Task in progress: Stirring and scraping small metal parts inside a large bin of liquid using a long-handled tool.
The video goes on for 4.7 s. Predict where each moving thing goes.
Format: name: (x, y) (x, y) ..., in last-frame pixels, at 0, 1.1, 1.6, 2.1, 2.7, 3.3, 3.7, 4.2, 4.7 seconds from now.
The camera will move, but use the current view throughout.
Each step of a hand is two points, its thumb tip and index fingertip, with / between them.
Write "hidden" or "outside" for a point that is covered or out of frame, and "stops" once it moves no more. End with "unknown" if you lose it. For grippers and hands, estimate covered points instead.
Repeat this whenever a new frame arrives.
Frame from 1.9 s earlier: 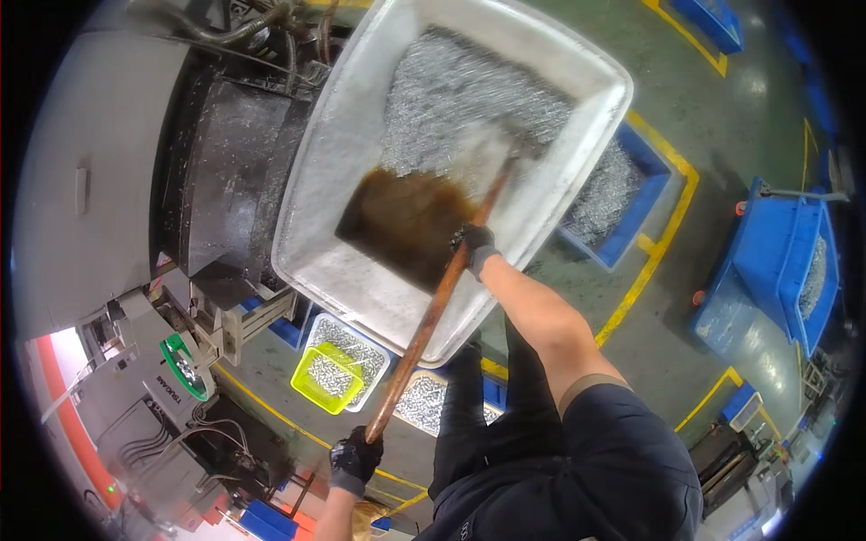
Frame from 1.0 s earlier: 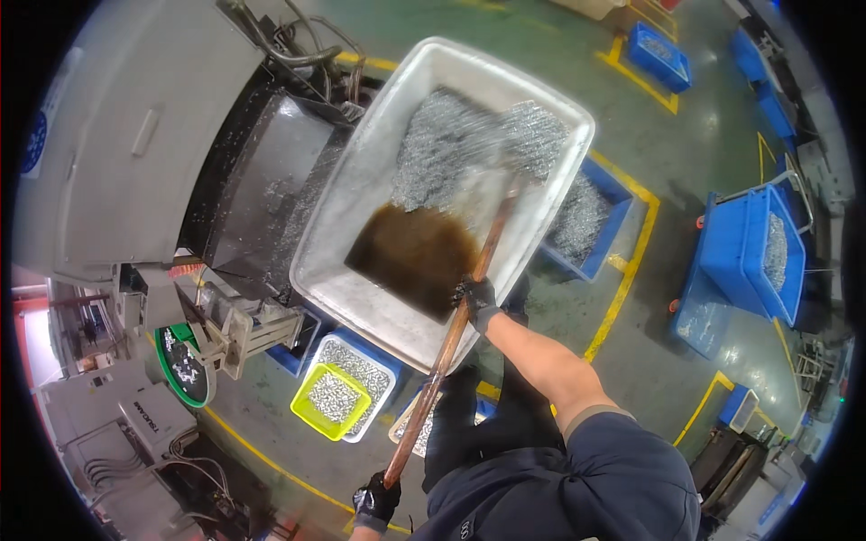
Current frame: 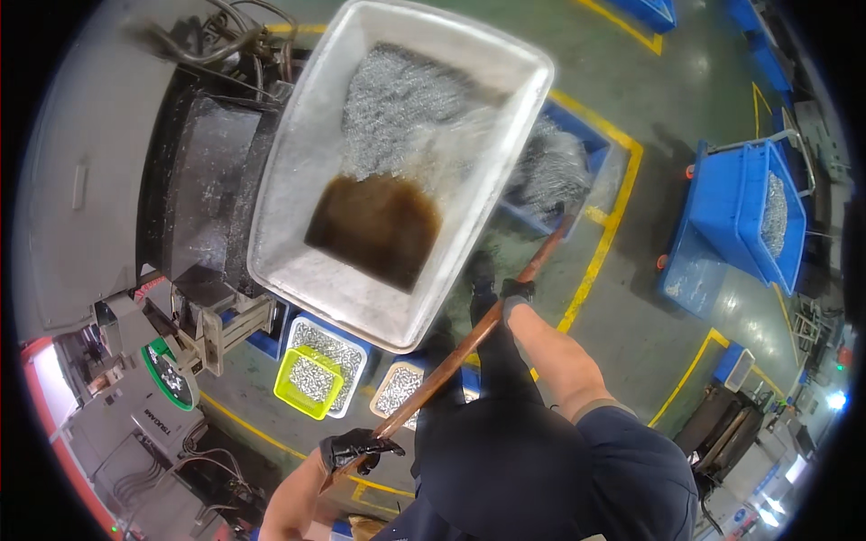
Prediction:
long wooden-handled shovel: (474, 338) (428, 388) (305, 394) (276, 359) (333, 313) (364, 354) (372, 371) (398, 377) (454, 363)
left hand: (387, 448)/(394, 454) (344, 485)/(350, 479) (284, 519)/(274, 514) (246, 480)/(228, 469) (324, 433)/(313, 425) (353, 484)/(342, 476) (355, 500)/(347, 491) (362, 506)/(351, 495) (376, 476)/(367, 462)
right hand: (499, 278)/(505, 280) (481, 302)/(486, 300) (319, 333)/(315, 344) (293, 307)/(289, 318) (338, 258)/(341, 267) (366, 309)/(365, 316) (373, 323)/(373, 326) (398, 319)/(400, 325) (483, 296)/(475, 306)

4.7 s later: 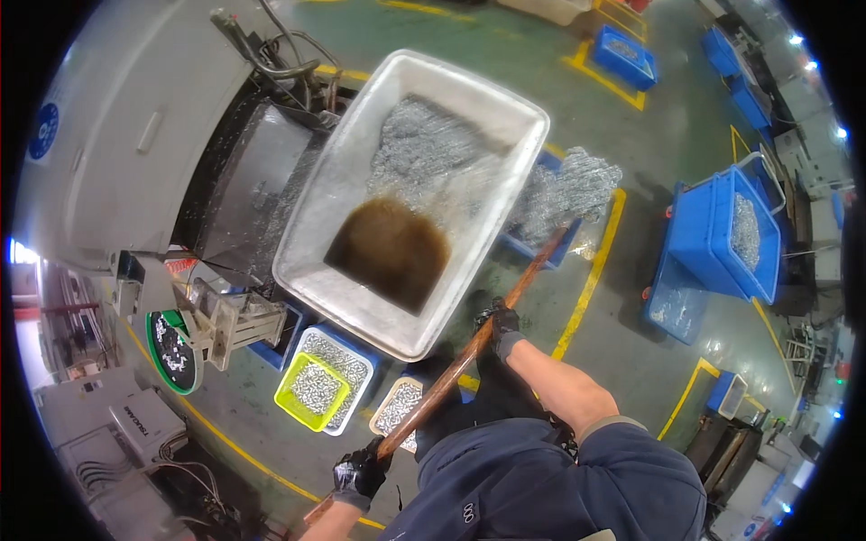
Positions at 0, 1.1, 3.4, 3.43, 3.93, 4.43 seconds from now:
long wooden-handled shovel: (474, 346) (481, 347) (436, 349) (430, 346) (324, 350) (359, 257)
left hand: (389, 456)/(381, 441) (413, 427)/(418, 428) (349, 471)/(348, 457) (342, 470)/(338, 454) (275, 466)/(253, 437) (313, 362)/(299, 337)
right hand: (498, 296)/(492, 304) (501, 308)/(504, 317) (450, 307)/(451, 311) (440, 304)/(441, 309) (333, 318)/(331, 320) (365, 230)/(366, 232)

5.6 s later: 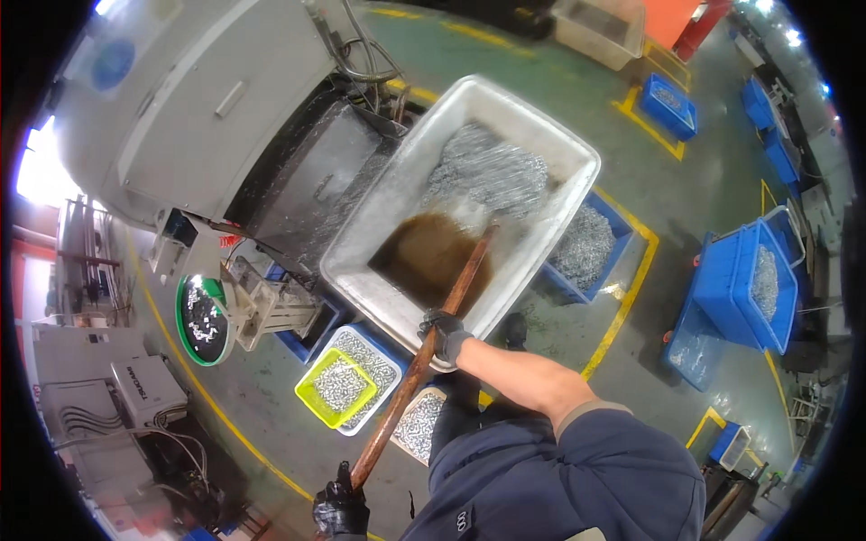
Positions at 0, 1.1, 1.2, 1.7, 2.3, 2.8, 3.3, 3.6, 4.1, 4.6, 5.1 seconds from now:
long wooden-handled shovel: (426, 350) (505, 346) (515, 340) (553, 294) (594, 207) (630, 166) (619, 199) (573, 242) (511, 338) (503, 377) (531, 336)
left hand: (357, 486)/(347, 466) (375, 478)/(375, 448) (393, 472)/(394, 441) (533, 343)/(527, 310) (616, 157)/(609, 151) (657, 55)/(666, 55) (612, 74)/(622, 58) (474, 213)/(464, 184) (428, 415)/(429, 425) (429, 468)/(434, 474) (464, 421)/(463, 418)
right hand: (427, 313)/(428, 313) (510, 297)/(515, 304) (518, 299)/(524, 305) (534, 273)/(535, 276) (567, 234)/(572, 223) (590, 208)/(588, 205) (583, 234)/(581, 228) (567, 258)/(561, 253) (531, 319)/(529, 313) (518, 355)/(514, 350) (547, 318)/(543, 310)

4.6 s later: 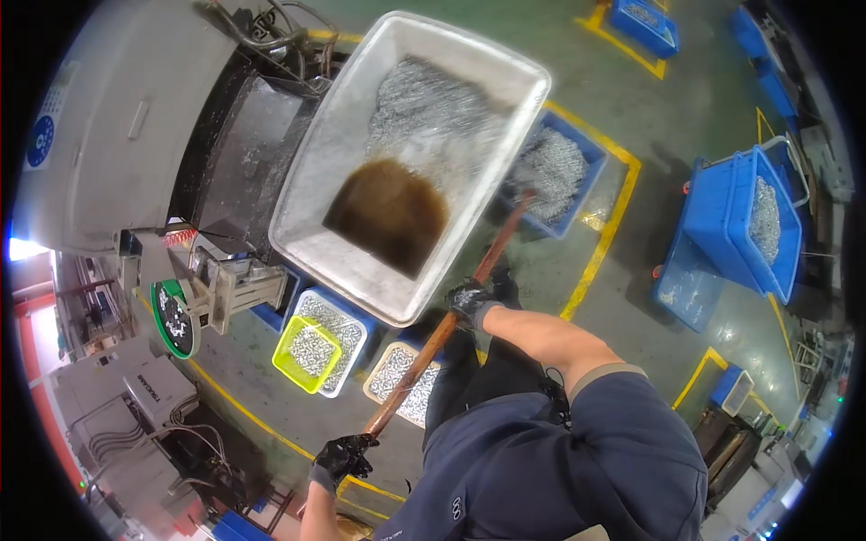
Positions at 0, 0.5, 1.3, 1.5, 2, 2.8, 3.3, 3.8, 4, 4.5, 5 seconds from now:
long wooden-handled shovel: (441, 335) (471, 286) (397, 328) (331, 322) (234, 271) (300, 216) (384, 234) (383, 227) (386, 229) (383, 292) (402, 332)
left hand: (365, 438)/(374, 443) (391, 389)/(393, 385) (278, 442)/(267, 423) (240, 446)/(215, 423) (143, 368)/(137, 336) (244, 295)/(235, 279) (372, 340)/(365, 332) (365, 355)/(361, 352) (367, 366)/(364, 361) (365, 444)/(363, 432) (358, 482)/(356, 471)
right hand: (462, 307)/(458, 302) (498, 262)/(492, 253) (445, 279)/(445, 271) (373, 285)/(367, 276) (265, 268)/(266, 263) (324, 200)/(321, 198) (392, 193)/(393, 198) (381, 196)/(383, 198) (383, 200)/(384, 203) (380, 259)/(379, 257) (402, 288)/(402, 287)

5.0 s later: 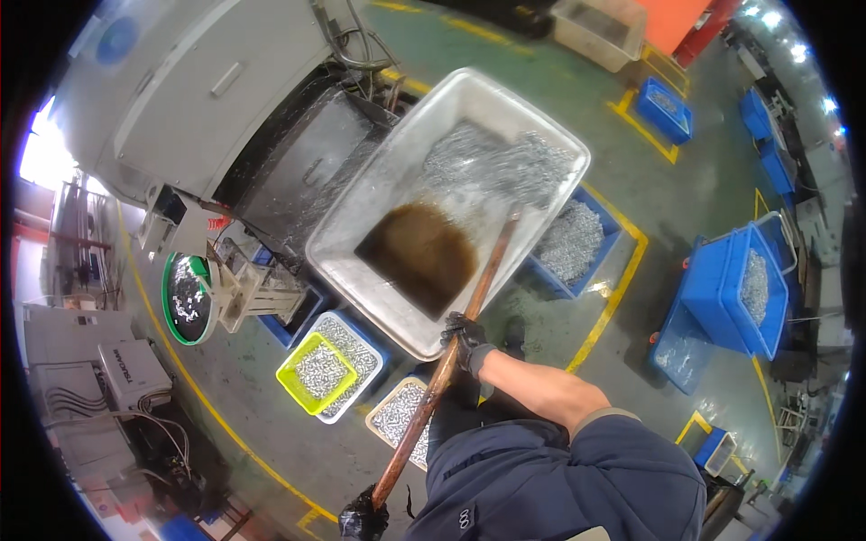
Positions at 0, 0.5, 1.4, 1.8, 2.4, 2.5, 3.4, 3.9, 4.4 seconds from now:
long wooden-handled shovel: (452, 354) (501, 356) (550, 292) (530, 304) (515, 328) (516, 336) (429, 318) (411, 292) (432, 240)
left hand: (379, 500)/(377, 490) (391, 490)/(387, 468) (540, 333)/(528, 300) (446, 372)/(432, 366) (415, 434)/(413, 429) (414, 443)/(412, 437) (308, 470)/(292, 447) (318, 396)/(307, 371) (349, 331)/(343, 315)
right hand: (453, 316)/(453, 315) (508, 317)/(512, 321) (516, 288)/(513, 285) (523, 284)/(522, 287) (522, 298)/(526, 304) (522, 304)/(529, 309) (435, 274)/(433, 278) (413, 275)/(413, 277) (438, 222)/(438, 225)

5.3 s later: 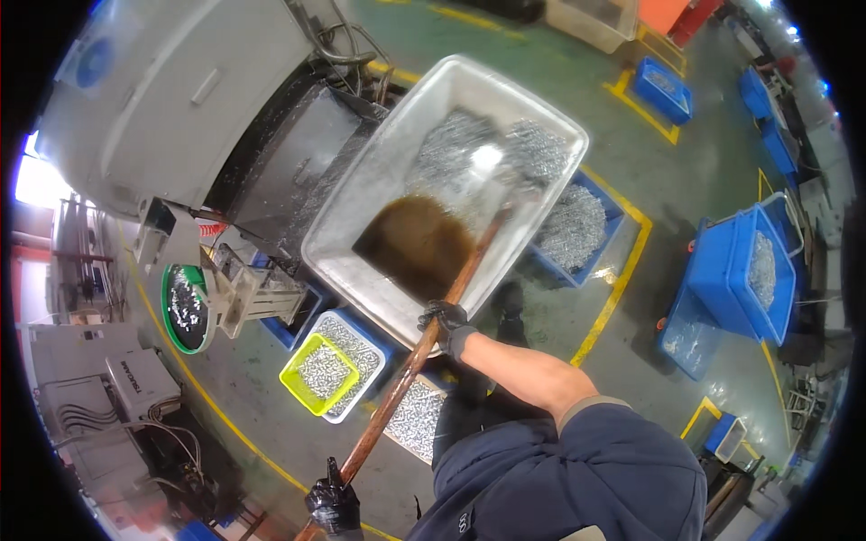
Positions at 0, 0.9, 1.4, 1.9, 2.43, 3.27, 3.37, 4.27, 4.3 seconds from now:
long wooden-handled shovel: (428, 341) (508, 343) (523, 307) (520, 312) (517, 312) (499, 342) (496, 348) (525, 319) (533, 317)
left hand: (343, 483)/(334, 464) (394, 467)/(392, 438) (424, 404)/(423, 367) (367, 402)/(368, 370) (372, 427)/(367, 413) (409, 462)/(412, 464) (411, 469)/(413, 466) (453, 436)/(458, 438) (450, 440)/(458, 437)
right hand: (435, 303)/(430, 303) (512, 310)/(504, 315) (514, 282)/(508, 280) (524, 279)/(518, 285) (521, 283)/(519, 291) (497, 312)/(494, 321) (493, 319)/(494, 324) (522, 290)/(526, 294) (523, 294)/(529, 297)

